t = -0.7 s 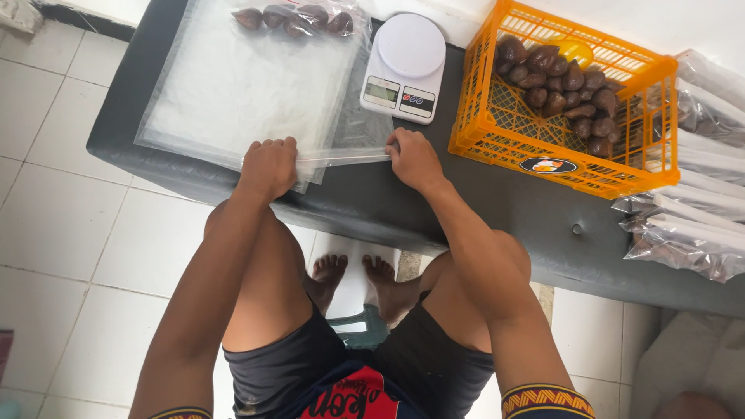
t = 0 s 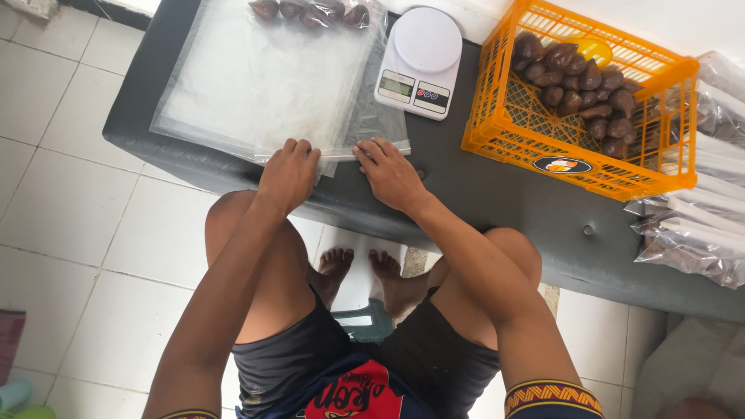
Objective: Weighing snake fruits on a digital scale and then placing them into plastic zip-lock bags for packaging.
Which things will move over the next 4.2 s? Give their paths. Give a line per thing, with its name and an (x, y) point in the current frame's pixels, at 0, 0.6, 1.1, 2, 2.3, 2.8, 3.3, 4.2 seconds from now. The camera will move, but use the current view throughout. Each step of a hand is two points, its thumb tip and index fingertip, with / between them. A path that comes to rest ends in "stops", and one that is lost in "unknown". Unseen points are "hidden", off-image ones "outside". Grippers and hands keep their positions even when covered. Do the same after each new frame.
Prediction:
left hand: (308, 169)/(312, 160) (287, 167)/(291, 166) (290, 149)/(288, 141) (281, 144)/(284, 137) (279, 137)/(285, 134) (287, 133)/(289, 122) (288, 130)/(292, 125) (288, 123)/(291, 116)
right hand: (362, 166)/(355, 150) (372, 155)/(366, 156) (369, 139)/(374, 139) (379, 134)/(373, 134) (378, 133)/(372, 133) (372, 131)/(372, 122) (385, 116)/(378, 115) (367, 122)/(371, 115)

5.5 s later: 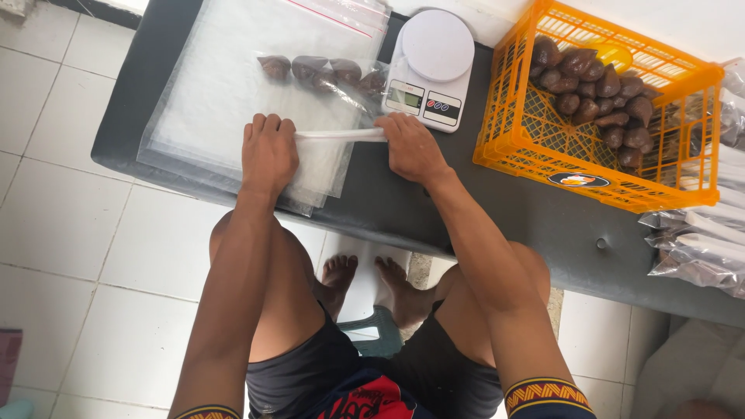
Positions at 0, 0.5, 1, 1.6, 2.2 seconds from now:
clear zip-lock bag of snake fruits: (327, 99) (323, 101) (323, 106) (325, 110) (331, 118)
left hand: (285, 139)/(288, 141) (311, 152)/(308, 135) (292, 137)/(299, 132) (298, 137)/(302, 131) (305, 147)/(307, 133)
right hand: (391, 134)/(377, 125) (380, 131)/(379, 130) (373, 141)/(376, 133) (384, 132)/(377, 125) (387, 130)/(377, 131)

